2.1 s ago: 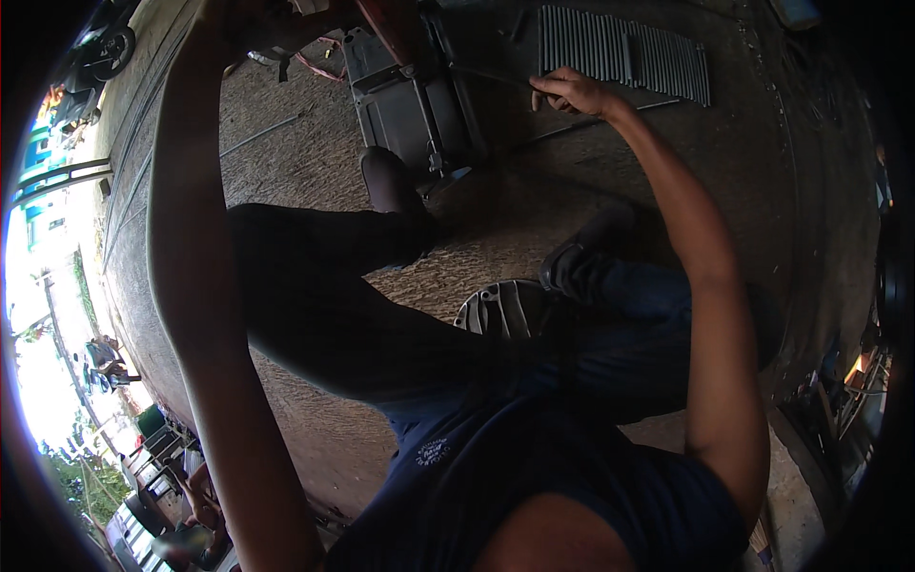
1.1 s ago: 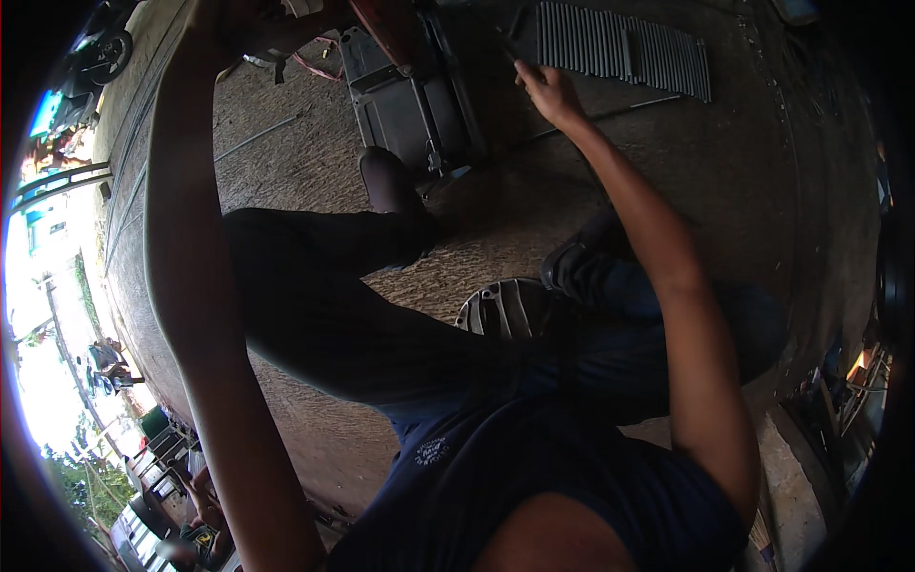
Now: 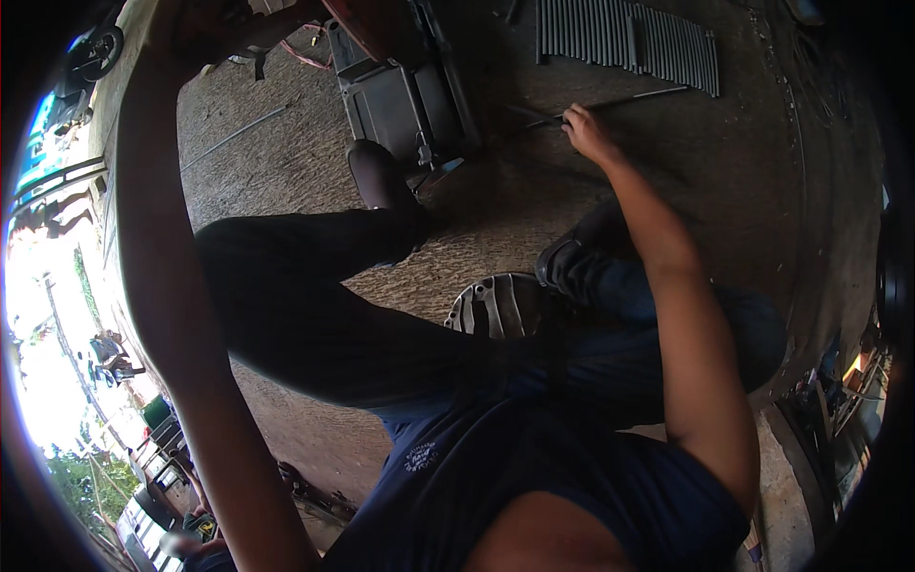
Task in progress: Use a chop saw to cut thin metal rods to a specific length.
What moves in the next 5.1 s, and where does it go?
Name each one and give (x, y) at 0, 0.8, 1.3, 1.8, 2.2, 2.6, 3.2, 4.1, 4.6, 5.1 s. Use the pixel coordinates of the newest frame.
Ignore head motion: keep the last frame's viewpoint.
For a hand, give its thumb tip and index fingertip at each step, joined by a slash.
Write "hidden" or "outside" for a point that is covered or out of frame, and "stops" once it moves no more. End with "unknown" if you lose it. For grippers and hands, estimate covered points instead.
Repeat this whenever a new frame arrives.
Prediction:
thin metal rod: (583, 130) (570, 104) (556, 95) (545, 97) (544, 98) (545, 97) (539, 99) (545, 96) (543, 95) (539, 100)
left hand: (311, 3)/outside (309, 9)/outside outside (304, 8)/outside (310, 6)/outside (305, 4)/outside (300, 8)/outside (300, 7)/outside (299, 11)/outside (294, 15)/outside
right hand: (564, 123)/(567, 116) (544, 96)/(550, 110) (535, 85)/(544, 105) (504, 80)/(527, 94) (497, 82)/(517, 90) (498, 83)/(517, 84) (496, 83)/(517, 93) (510, 82)/(515, 85) (507, 82)/(513, 73) (498, 90)/(501, 77)

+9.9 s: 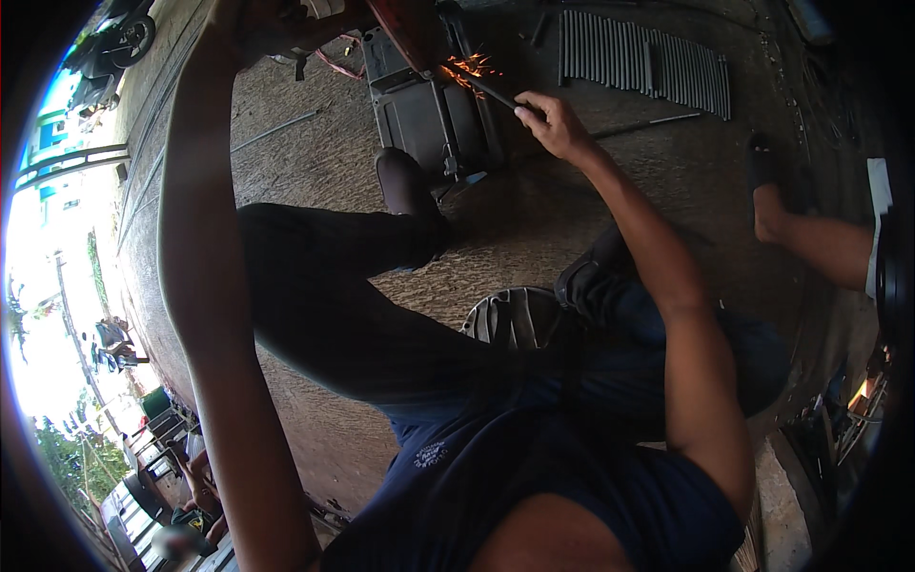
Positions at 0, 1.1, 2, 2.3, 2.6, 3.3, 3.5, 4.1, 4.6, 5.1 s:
left hand: (357, 13)/outside (356, 9)/outside (366, 9)/outside (331, 28)/outside (370, 12)/outside (362, 15)/outside stops

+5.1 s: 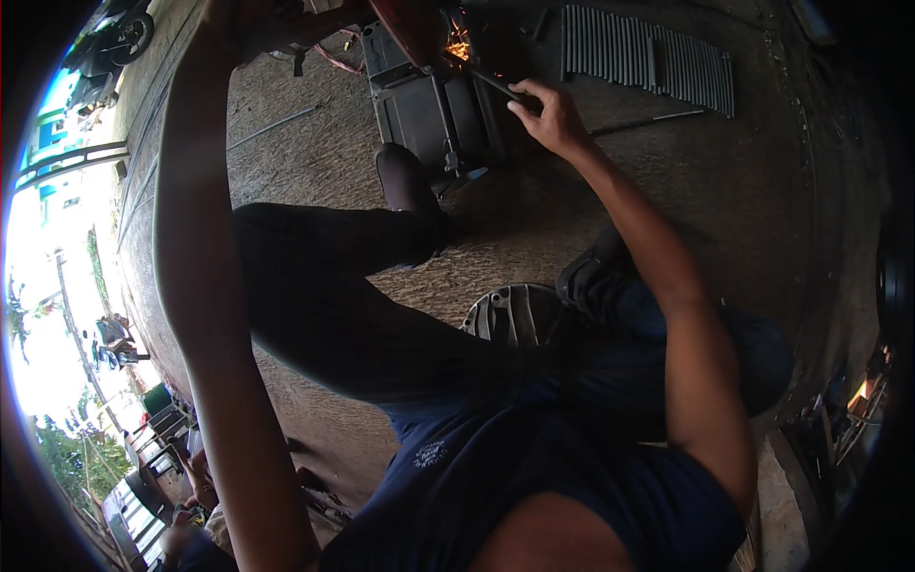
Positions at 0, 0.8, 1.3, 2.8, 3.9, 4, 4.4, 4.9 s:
red chop saw head with handle: (396, 26) (395, 21) (395, 23) (396, 21) (393, 22) (393, 22) (394, 20) (384, 4)
thin metal rod: (552, 119) (548, 124) (544, 121) (549, 117) (564, 52) (563, 42) (564, 35) (597, 51)
left hand: (358, 9)/outside (360, 5)/outside (361, 6)/outside (367, 6)/outside (363, 5)/outside (367, 4)/outside (355, 7)/outside outside
right hand: (514, 101)/(514, 88) (519, 108)/(514, 113) (515, 103)/(510, 108) (519, 96)/(509, 93) (529, 49)/(518, 41) (524, 44)/(513, 34) (520, 40)/(510, 29) (558, 45)/(554, 39)

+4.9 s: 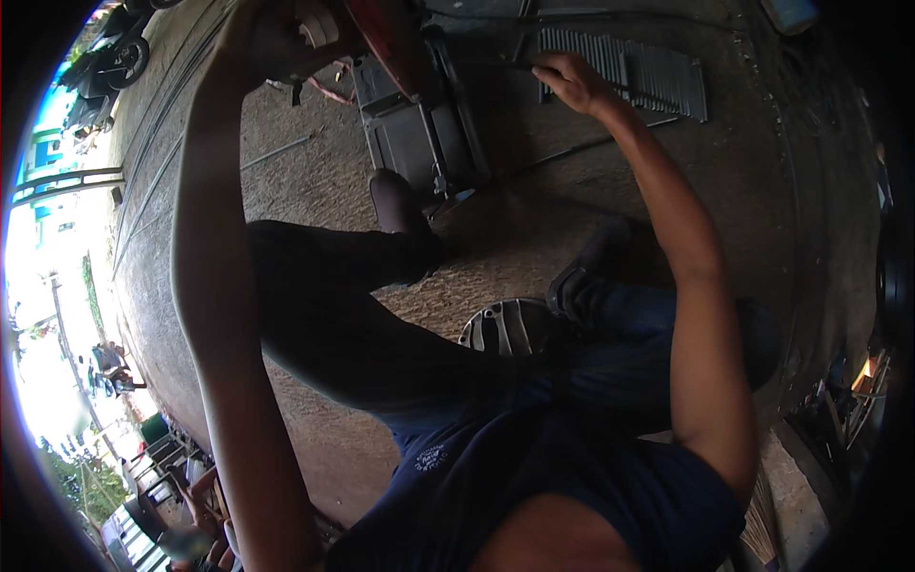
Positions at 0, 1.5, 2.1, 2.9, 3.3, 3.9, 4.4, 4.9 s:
red chop saw head with handle: (375, 37) (361, 16) stops
thin metal rod: (569, 71) (666, 28) (741, 59) (774, 89) (748, 71) (703, 53) (702, 186) (701, 206)
left hand: (333, 30)/(329, 3) (668, 34)/(646, 12) (564, 30)/(568, 34) (567, 42)/(582, 45) outside (719, 34)/(708, 34) (625, 91)/(613, 92) (577, 140)/(572, 140)
right hand: (533, 68)/(529, 63) (761, 101)/(756, 108) unknown

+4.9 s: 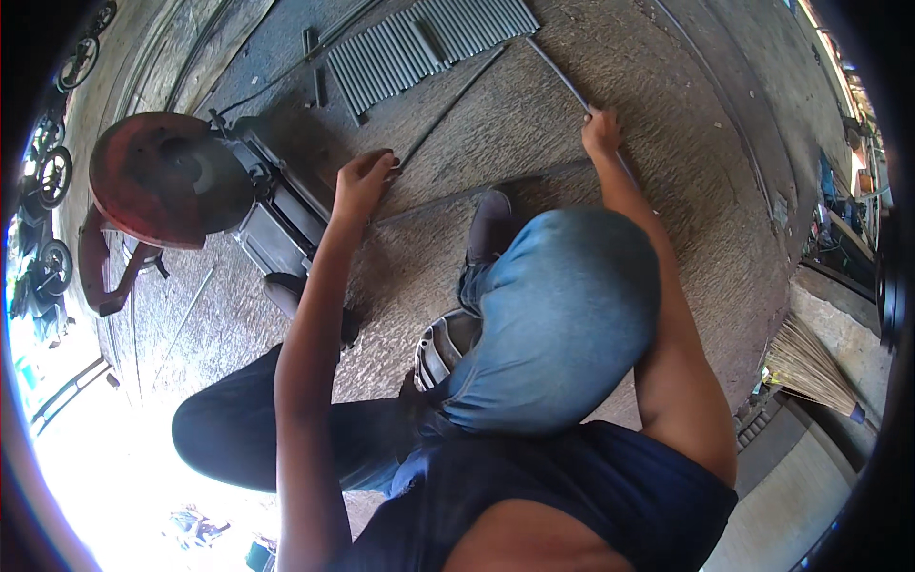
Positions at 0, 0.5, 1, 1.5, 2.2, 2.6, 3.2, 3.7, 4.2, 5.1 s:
thin metal rod: (479, 187) (480, 188) (586, 140) (596, 123) (600, 123) (600, 124) (599, 124) (600, 123) (601, 124) (573, 141)
left hand: (386, 155)/(390, 153) (371, 185)/(375, 184) (399, 184)/(399, 181) (392, 189)/(393, 186) (391, 193)/(393, 191) (393, 193)/(395, 191) (396, 193)/(397, 190) (399, 194)/(400, 191) (396, 197)/(397, 193) (407, 200)/(406, 196)
right hand: (584, 119)/(584, 111) (516, 181)/(501, 178) (597, 165)/(599, 160) (607, 147)/(610, 141) (607, 139)/(612, 132) (605, 138)/(610, 134) (606, 139)/(610, 134) (605, 138)/(608, 136) (604, 137)/(608, 134) (587, 165)/(600, 161)

